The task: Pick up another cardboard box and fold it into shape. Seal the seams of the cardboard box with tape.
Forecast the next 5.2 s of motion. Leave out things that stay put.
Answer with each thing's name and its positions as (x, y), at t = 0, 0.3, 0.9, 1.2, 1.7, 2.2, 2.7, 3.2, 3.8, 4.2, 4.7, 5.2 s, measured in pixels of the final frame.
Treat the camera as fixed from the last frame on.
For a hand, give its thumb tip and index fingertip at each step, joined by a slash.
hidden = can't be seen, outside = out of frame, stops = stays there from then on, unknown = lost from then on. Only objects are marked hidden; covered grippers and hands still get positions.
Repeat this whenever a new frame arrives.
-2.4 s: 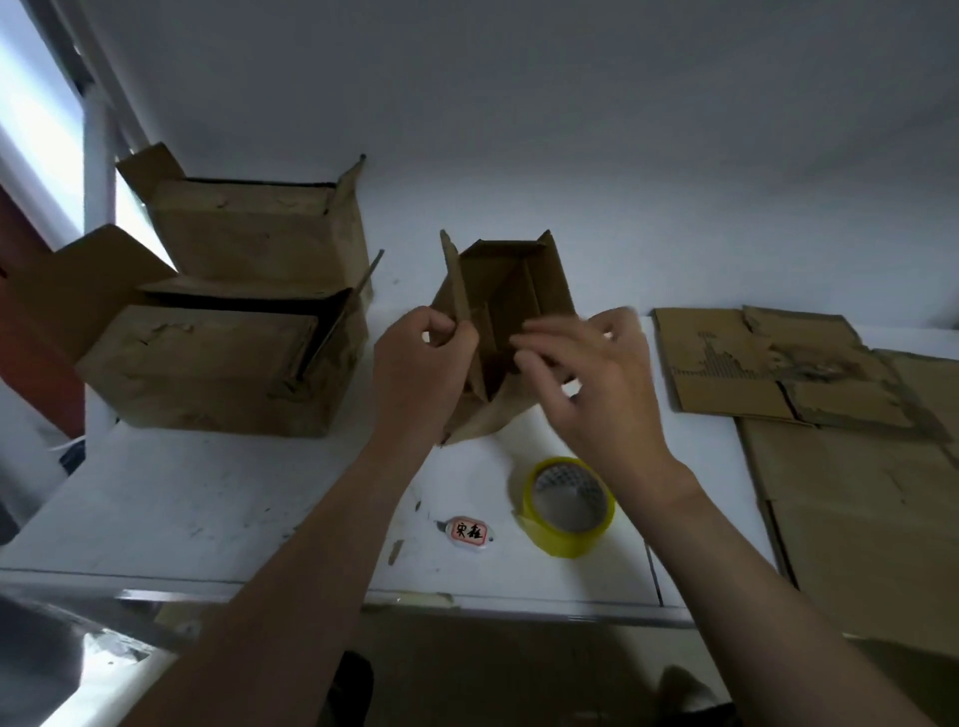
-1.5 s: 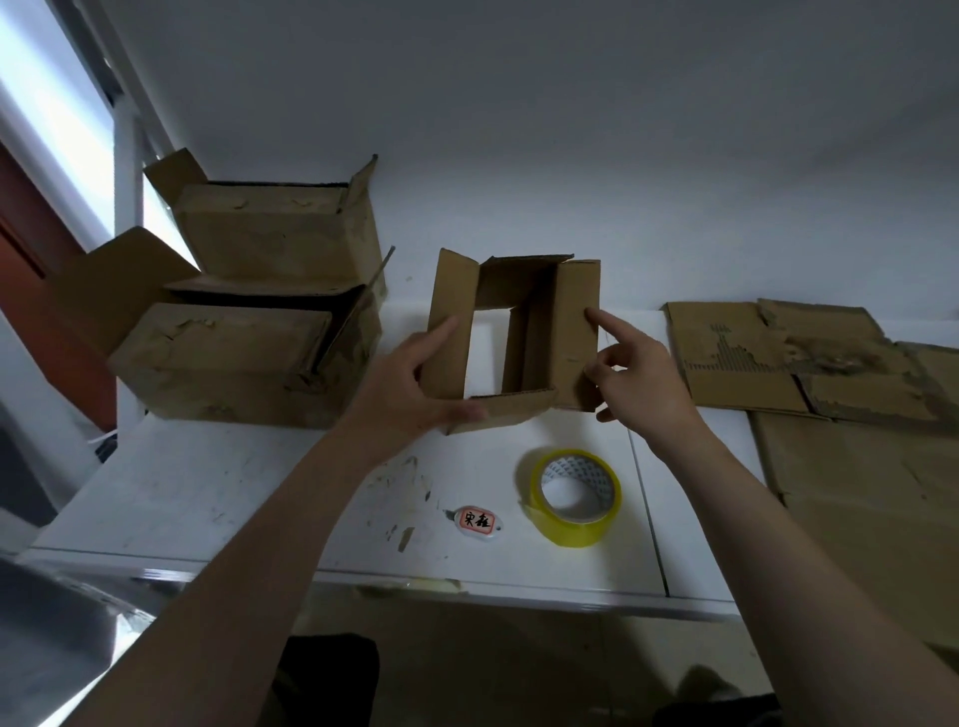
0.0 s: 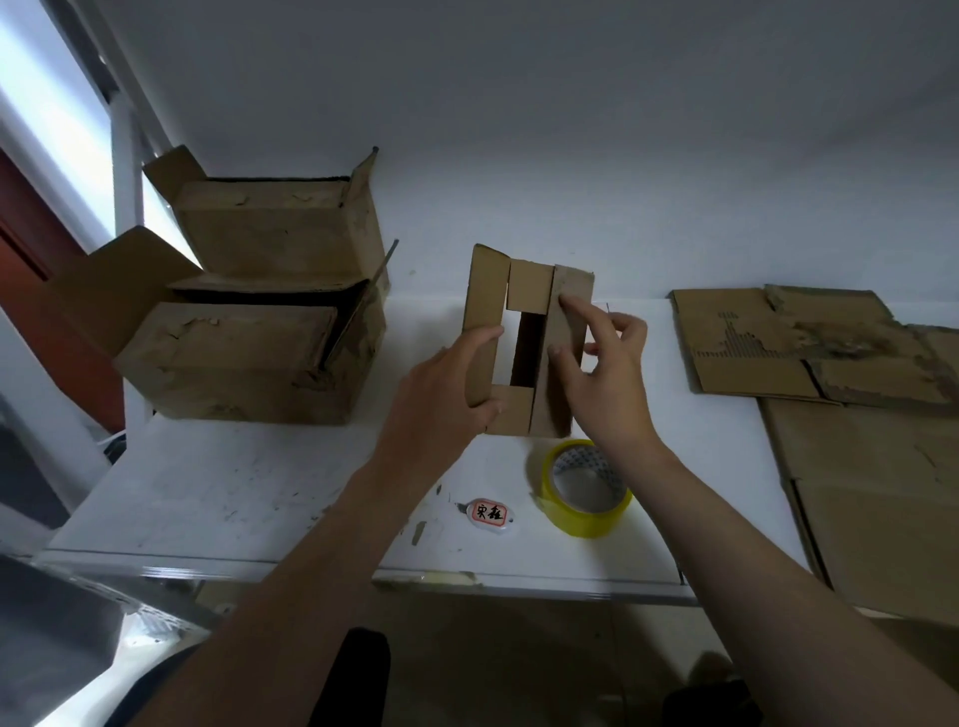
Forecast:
small brown cardboard box: (526, 342) (518, 344) (484, 323) (493, 318) (470, 381) (485, 397) (487, 394) (515, 404) stops
yellow tape roll: (586, 489) (586, 489) (586, 489) (586, 489) (586, 489) (586, 489) (590, 482) (561, 350) (534, 330) (524, 333) stops
left hand: (505, 402)/(497, 323) (511, 386)/(474, 314) (489, 354)/(509, 337) (400, 316)/(411, 317) (410, 336)/(401, 302) (442, 382)/(446, 355) (491, 391)/(479, 354) (503, 405)/(506, 364) (482, 378)/(503, 371) (483, 313)/(482, 363) (472, 335)/(477, 362) (442, 342)/(445, 366)
right hand: (561, 345)/(566, 298) (545, 346)/(549, 327) (480, 399)/(520, 317) (531, 378)/(535, 296) (508, 419)/(489, 350) (533, 406)/(506, 361) (596, 502)/(601, 500) (602, 329)/(580, 291) (562, 350)/(550, 289) (569, 347)/(540, 291) (553, 349)/(548, 287) (562, 339)/(555, 276)

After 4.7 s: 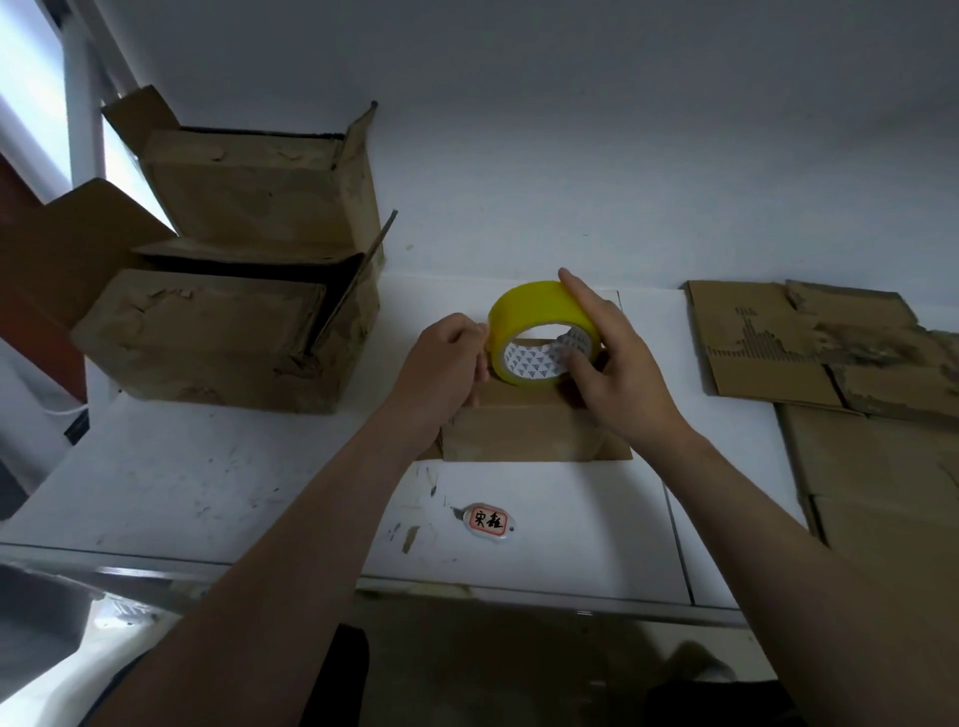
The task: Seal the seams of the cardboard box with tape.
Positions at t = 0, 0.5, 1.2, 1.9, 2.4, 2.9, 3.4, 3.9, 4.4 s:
small brown cardboard box: (523, 405) (523, 405) (523, 405) (523, 405) (523, 405) (515, 405) (526, 401) (505, 397) (507, 397)
yellow tape roll: (544, 333) (545, 330) (504, 334) (458, 337) (450, 338) (464, 335) (536, 337) (502, 340) (575, 345)
left hand: (479, 326)/(484, 358) (444, 331)/(448, 359) (397, 358)/(398, 378) (405, 397)/(417, 407) (435, 394)/(443, 425) (495, 408)/(447, 338) (496, 408)/(456, 337) (503, 403)/(452, 321) (512, 404)/(452, 324)
right hand: (568, 345)/(568, 276) (579, 335)/(577, 264) (555, 341)/(528, 268) (536, 342)/(494, 275) (542, 344)/(501, 275) (531, 337)/(517, 272) (587, 341)/(581, 279) (546, 350)/(551, 285) (604, 353)/(600, 293)

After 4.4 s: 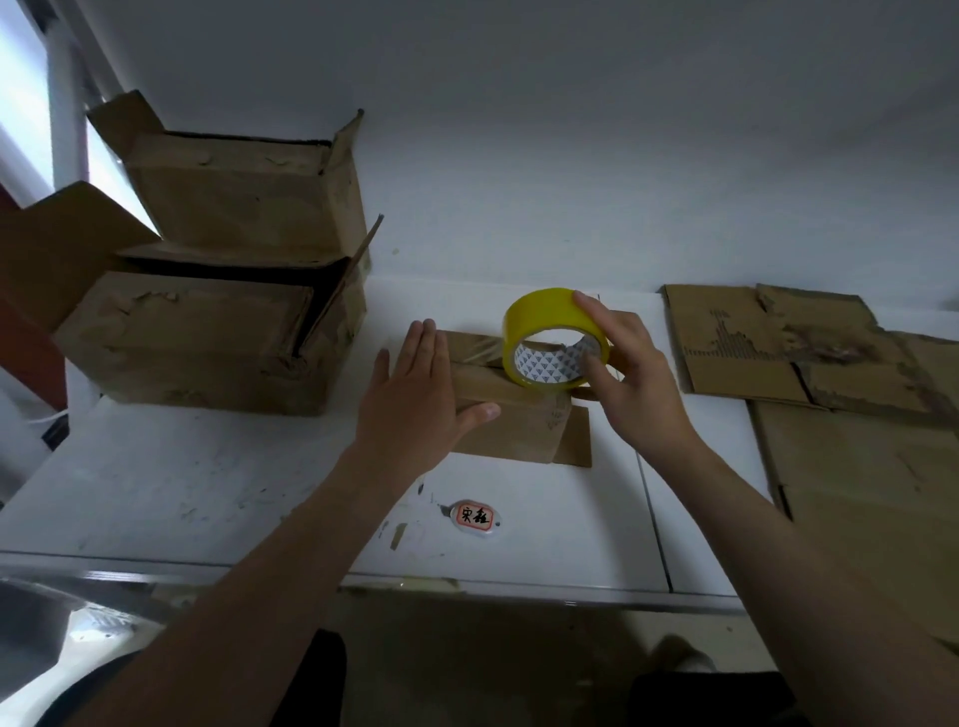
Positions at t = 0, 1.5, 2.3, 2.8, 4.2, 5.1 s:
small brown cardboard box: (491, 396) (489, 392) (493, 393) (497, 361) (523, 363) (527, 358)
yellow tape roll: (554, 339) (628, 362) (621, 400) (619, 418) (505, 453) (505, 453)
small white box cutter with red label: (474, 517) (474, 517) (474, 517) (474, 517) (480, 517) (517, 371)
left hand: (496, 401)/(438, 324) (567, 414)/(491, 323) (568, 416)/(522, 330) (551, 391)/(563, 353) (484, 512)/(476, 486) (511, 364)/(508, 351)
right hand: (584, 351)/(579, 294) (651, 371)/(630, 322) (648, 404)/(607, 363) (635, 431)/(609, 362) (513, 393)/(513, 354) (531, 349)/(521, 370)

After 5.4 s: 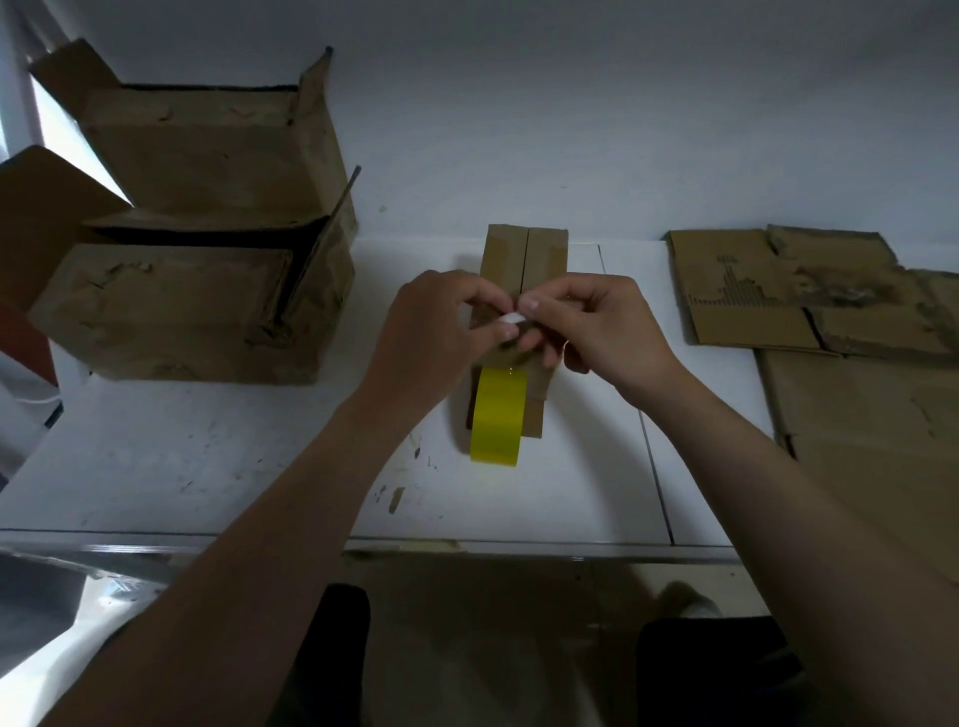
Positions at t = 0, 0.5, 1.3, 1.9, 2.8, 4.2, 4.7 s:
yellow tape roll: (498, 415) (499, 409) (506, 437) (501, 463) (486, 443) (430, 434) (423, 410)
small white box cutter with red label: (514, 319) (510, 322) (517, 333) (515, 336) (516, 360) (551, 409) (535, 427)
left hand: (513, 321)/(510, 306) (516, 372)/(499, 375) (515, 385)/(502, 391) (504, 400)/(497, 415) (496, 381)/(490, 397) (441, 369)/(440, 378) (430, 342)/(428, 348)
right hand: (528, 300)/(523, 313) (513, 332)/(516, 323) (520, 344)/(513, 326) (520, 343)/(516, 327) (517, 360)/(522, 363) (549, 419)/(552, 411) (561, 353)/(562, 356)

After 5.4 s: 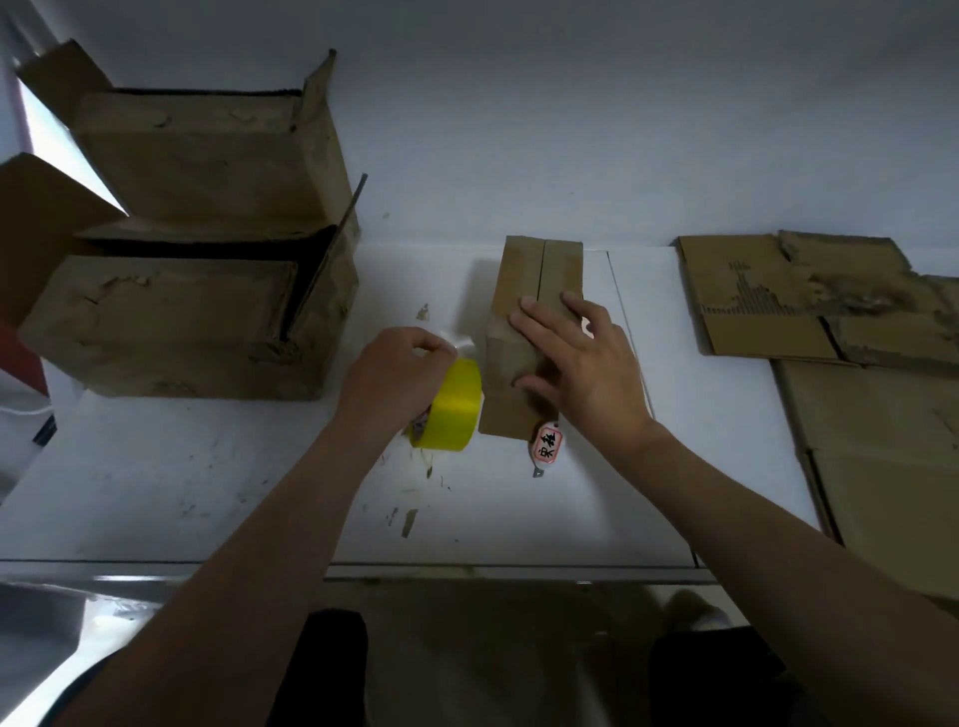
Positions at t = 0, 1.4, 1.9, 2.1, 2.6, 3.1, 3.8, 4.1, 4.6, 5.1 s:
small brown cardboard box: (532, 322) (551, 323) (551, 323) (551, 323) (551, 323) (551, 323) (551, 323) (481, 327) (482, 331) (491, 334)
yellow tape roll: (448, 403) (590, 353) (630, 354) (660, 348) (634, 346) (617, 343) (585, 354) (554, 356) (551, 358) (575, 352)
left hand: (452, 342)/(453, 354) (519, 315)/(521, 314) (500, 302)/(497, 306) (470, 299)/(467, 301) (471, 321)/(467, 320) (480, 329)/(483, 327) (446, 342)/(429, 321) (497, 319)/(409, 279) (451, 313)/(441, 308) (504, 338)/(468, 331)
right hand: (523, 382)/(522, 317) (578, 391)/(576, 328) (613, 385)/(600, 344) (639, 376)/(627, 341) (615, 373)/(602, 341) (601, 372)/(593, 341) (565, 379)/(552, 341) (536, 385)/(526, 324) (532, 389)/(531, 327) (541, 367)/(541, 311)

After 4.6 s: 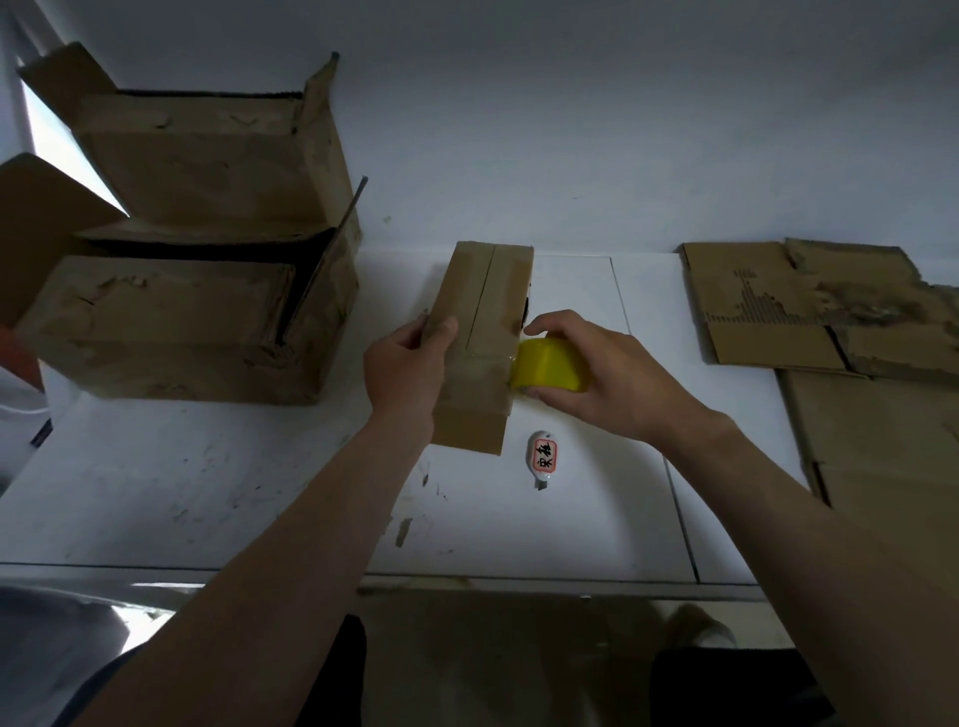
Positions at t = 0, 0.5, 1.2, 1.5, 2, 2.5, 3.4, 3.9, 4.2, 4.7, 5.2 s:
small brown cardboard box: (479, 337) (489, 340) (493, 339) (500, 337) (494, 312) (504, 314) (518, 299) (579, 240) (533, 299) (518, 301) (517, 299)
yellow tape roll: (550, 366) (575, 359) (567, 361) (563, 362) (546, 362) (557, 354) (523, 410) (533, 311) (514, 337) (464, 348) (471, 348)
left hand: (449, 318)/(439, 313) (503, 345)/(466, 336) (452, 358)/(448, 355) (470, 356)/(451, 359) (508, 337)/(458, 281) (512, 335)/(457, 286) (531, 354)/(479, 237) (571, 314)/(515, 252) (536, 338)/(515, 300) (485, 321)/(472, 309) (489, 314)/(483, 326)
right hand: (531, 396)/(530, 334) (540, 375)/(540, 318) (525, 362)/(529, 320) (524, 366)/(524, 322) (521, 401)/(531, 328) (534, 377)/(545, 333) (518, 366)/(524, 223) (578, 273)/(603, 183) (541, 323)/(562, 264) (519, 301)/(553, 271) (567, 356)/(573, 381)

